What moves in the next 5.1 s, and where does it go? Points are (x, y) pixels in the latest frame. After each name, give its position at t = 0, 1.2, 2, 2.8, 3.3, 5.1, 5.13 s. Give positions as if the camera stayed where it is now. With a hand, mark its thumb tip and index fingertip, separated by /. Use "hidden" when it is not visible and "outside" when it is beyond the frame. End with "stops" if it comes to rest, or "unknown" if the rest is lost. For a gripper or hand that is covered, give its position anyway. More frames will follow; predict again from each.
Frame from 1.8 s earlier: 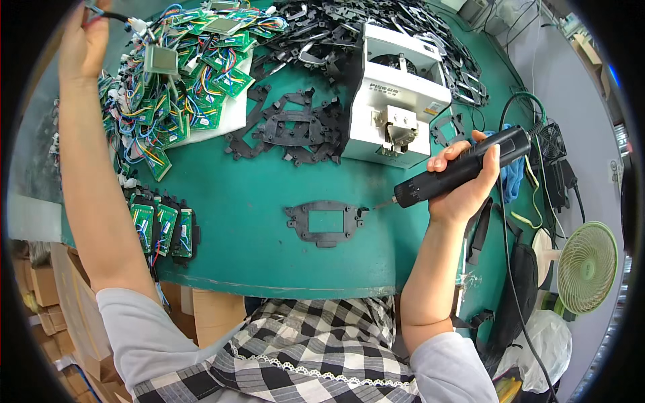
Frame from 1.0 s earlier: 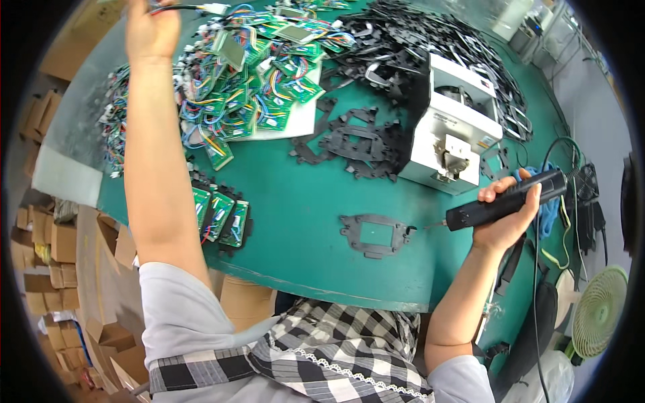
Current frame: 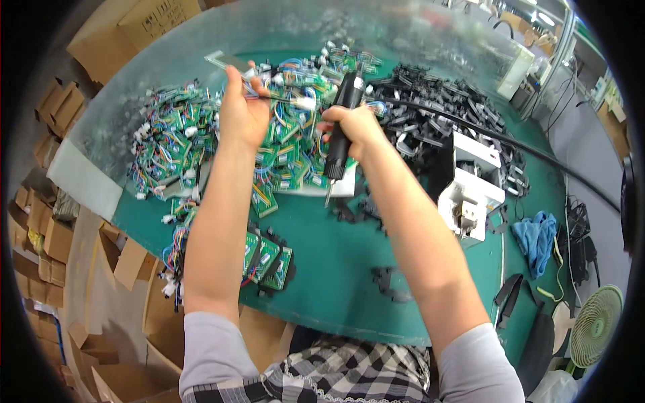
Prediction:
black electric screwdriver: (344, 126) (534, 209) (531, 220) (529, 211) (514, 222) (498, 236) (510, 236)
green circuit board with wires: (230, 63) (401, 275) (408, 279) (420, 275) (413, 277) stops
left hand: (224, 71)/(243, 65) (386, 288)/(389, 267) (398, 291)/(403, 260) (470, 176)/(465, 170) (384, 307)/(396, 266) (385, 297)/(392, 272) (385, 298)/(392, 273)
right hand: (324, 115)/(332, 109) (525, 193)/(539, 181) (545, 203)/(543, 184) (521, 194)/(535, 180) (513, 206)/(519, 190) (493, 229)/(504, 203) (512, 222)/(519, 199)

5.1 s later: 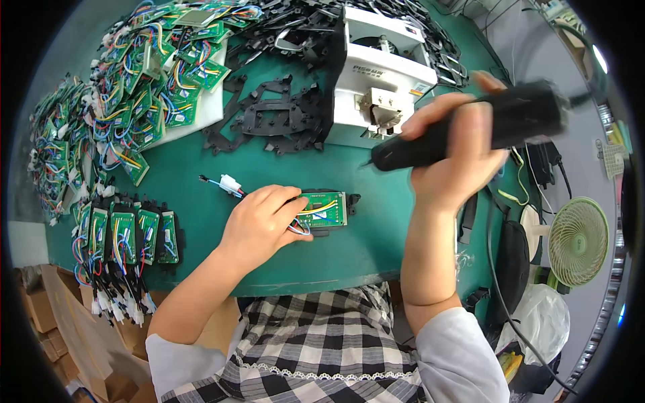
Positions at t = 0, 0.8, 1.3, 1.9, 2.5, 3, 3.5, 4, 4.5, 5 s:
black electric screwdriver: (468, 129) (461, 140) (438, 169) (502, 115) (433, 112) (363, 111) (443, 110) (480, 88) (435, 150) (364, 159)
black plastic bracket: (324, 212) (332, 206) (331, 206) (335, 211) (337, 210) (334, 212) (336, 210) (335, 210) (334, 210) (334, 216)
left hand: (305, 237)/(303, 203) (303, 227)/(308, 197) (302, 228)/(307, 195) (306, 231)/(307, 201) (304, 228)/(307, 206) (306, 226)/(305, 206) (311, 230)/(308, 206) (308, 217)/(301, 205) (312, 206)/(303, 200) (308, 203)/(305, 195)
right hand: (469, 102)/(472, 72) (459, 123)/(456, 83) (407, 181)/(422, 123) (520, 86)/(514, 57) (436, 81)/(427, 54) (301, 128)/(328, 81) (449, 89)/(442, 46) (485, 52)/(484, 33) (483, 135)/(434, 75) (322, 184)/(348, 106)

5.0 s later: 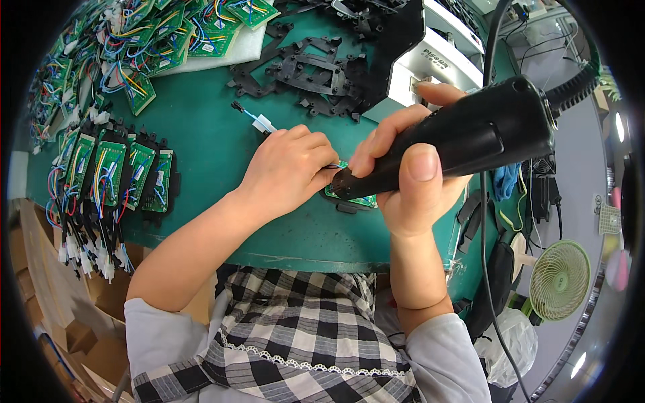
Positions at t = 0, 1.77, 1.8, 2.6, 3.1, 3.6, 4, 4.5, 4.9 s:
black electric screwdriver: (443, 140) (473, 162) (475, 163) (480, 162) (481, 159) (478, 157) (487, 162) (486, 162) (482, 160)
green circuit board with wires: (351, 188) (67, 161) stops
black plastic bracket: hidden hidden hidden hidden hidden hidden outside (288, 58) (340, 181)
bunch of black plastic brackets: hidden outside outside (351, 7) (359, 7) (348, 19) (333, 18) stops
left hand: (329, 174)/(327, 164) (330, 145)/(320, 124) (325, 134)/(315, 115) (332, 10)/outside outside (356, 24)/outside outside (286, 65)/(251, 31) (310, 195)/(327, 150)
right hand: (413, 151)/(425, 84) (516, 151)/(492, 125) (518, 153)/(495, 128) (513, 156)/(494, 132) (509, 149)/(491, 131) (497, 152)/(480, 127) (513, 156)/(498, 133) stops

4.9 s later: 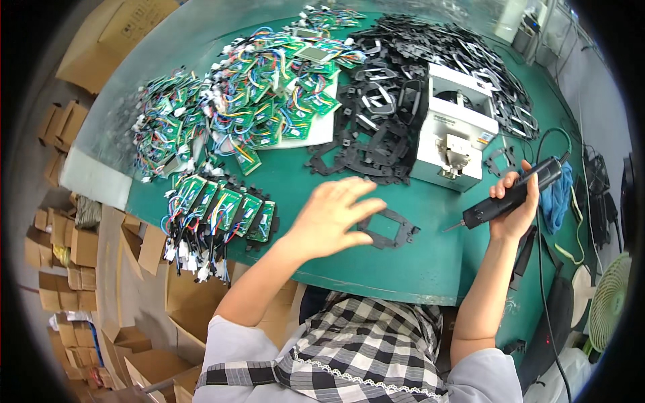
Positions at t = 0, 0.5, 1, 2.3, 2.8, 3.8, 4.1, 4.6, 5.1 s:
black electric screwdriver: (512, 193) (507, 192) (507, 193) (486, 177) stops
green circuit board with wires: (278, 77) (269, 82) (260, 83) hidden hidden hidden hidden hidden hidden
red and black hand tool: hidden hidden hidden hidden hidden hidden (450, 312) (489, 288) (522, 264)
black plastic bracket: (500, 159) (500, 159) (500, 159) (500, 159) (500, 159) (500, 159) (500, 159) (500, 159) (520, 182)
left hand: (370, 238)/(381, 204) (281, 89)/(268, 80) (271, 85)/(261, 75) (384, 306)/(384, 299) (392, 286)/(396, 270) (361, 326)/(373, 315) (368, 331)/(385, 309) (218, 366)/(228, 366) (372, 224)/(368, 217)
right hand: (536, 177)/(522, 161) (530, 177)/(516, 160) (532, 176)/(516, 159) (485, 164)/(513, 164) (476, 213)/(492, 197) (380, 335)/(387, 317) (460, 335)/(464, 303) (546, 200)/(548, 186) (538, 179)/(536, 175)

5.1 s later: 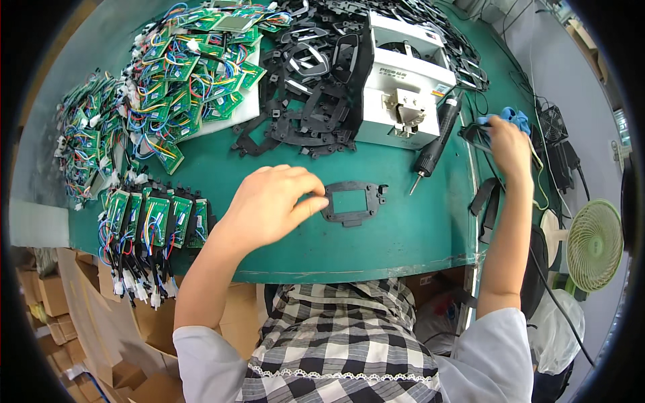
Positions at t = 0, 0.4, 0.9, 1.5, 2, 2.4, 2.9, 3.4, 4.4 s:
black electric screwdriver: (437, 137) (437, 137) (437, 137) (436, 135) (504, 104) (487, 83) (465, 86) (448, 126) (432, 141)
black plastic bracket: (350, 201) (350, 201) (350, 201) (350, 201) (359, 201) (358, 195) (357, 208) (359, 209) (360, 212)
green circuit board with wires: hidden hidden (195, 51) (341, 197) (337, 197) (348, 206) (343, 198) (355, 208) (357, 210)
red and black hand tool: (493, 218) (513, 196) stops
black plastic bracket: (478, 135) (286, 130) hidden hidden hidden hidden hidden hidden hidden
left hand: (321, 203)/(314, 195) (256, 121)/(250, 126) (204, 57)/(198, 47) (350, 222)/(333, 176) (336, 215)/(330, 186) (345, 226)/(345, 191) (337, 225)/(330, 183) (355, 232)/(348, 198) (355, 233)/(351, 205)
right hand: (495, 131)/(492, 126) (335, 143)/(321, 123) (437, 150)/(477, 132) (435, 136)/(469, 117) (537, 121)/(503, 65) (543, 100)/(516, 42) (483, 72)/(491, 48) (480, 121)/(469, 85) (444, 145)/(454, 105)

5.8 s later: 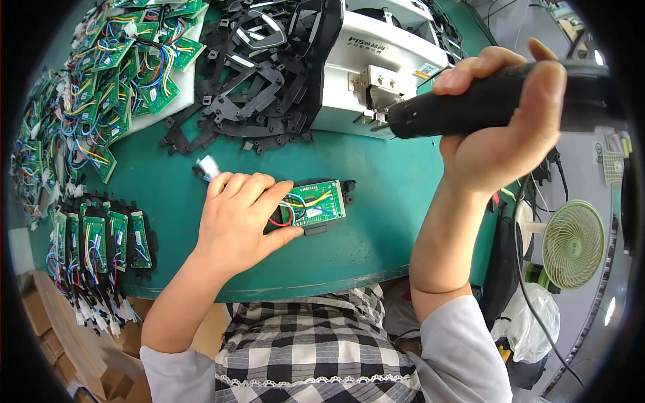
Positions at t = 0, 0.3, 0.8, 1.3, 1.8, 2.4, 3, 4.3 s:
black electric screwdriver: (506, 101) (503, 89) (500, 88) (457, 169) (445, 208) (510, 83) (396, 116) (488, 101)
black plastic bracket: (315, 205) (316, 203) (317, 204) (320, 202) (320, 202) (326, 207) stops
left hand: (290, 235)/(286, 188) (292, 232)/(288, 186) (292, 233)/(287, 187) (293, 230)/(288, 183) (293, 230)/(289, 182) (296, 229)/(291, 198) (297, 230)/(295, 205) (298, 213)/(292, 202)
right hand: (559, 85)/(527, 41) (533, 52)/(516, 30) (540, 52)/(512, 32) (454, 178)/(452, 98) (412, 248)/(423, 132) (547, 43)/(526, 26) (332, 115)/(369, 47) (537, 73)/(486, 23)

